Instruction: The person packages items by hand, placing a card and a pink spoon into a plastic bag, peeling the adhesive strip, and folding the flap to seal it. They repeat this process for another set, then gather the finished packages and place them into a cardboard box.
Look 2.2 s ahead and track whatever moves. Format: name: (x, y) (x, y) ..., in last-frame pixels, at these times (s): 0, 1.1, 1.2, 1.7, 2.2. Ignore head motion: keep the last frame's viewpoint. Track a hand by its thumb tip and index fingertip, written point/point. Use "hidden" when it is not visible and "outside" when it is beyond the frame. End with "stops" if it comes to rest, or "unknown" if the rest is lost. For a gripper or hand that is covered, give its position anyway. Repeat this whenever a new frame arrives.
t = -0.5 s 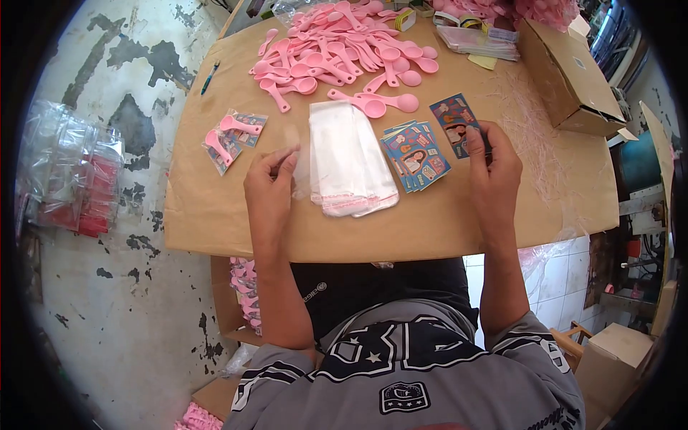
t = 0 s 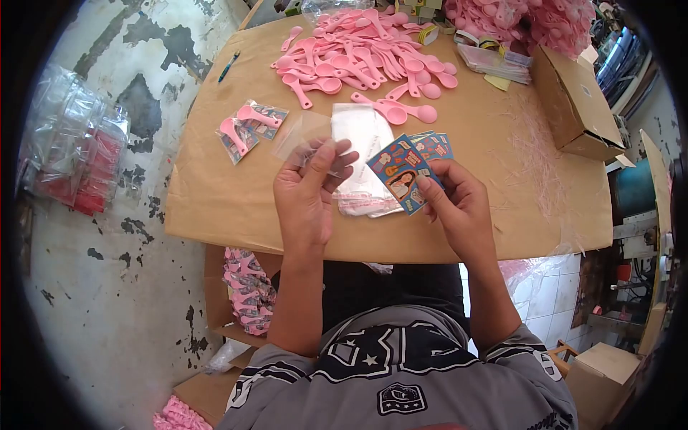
blue illustrated card: (405, 174) (389, 158) (391, 160) (364, 178) (360, 170)
small clear plastic bag: (308, 145) (393, 160) (399, 165) (376, 188) (366, 178)
left hand: (326, 148)/(328, 140) (393, 166)/(392, 151) (393, 169)/(392, 154) (353, 157)/(333, 109) (355, 150)/(362, 122)
right hand: (421, 180)/(417, 175) (423, 164)/(424, 156) (414, 165)/(413, 157) (390, 187)/(399, 188) (394, 188)/(411, 173)

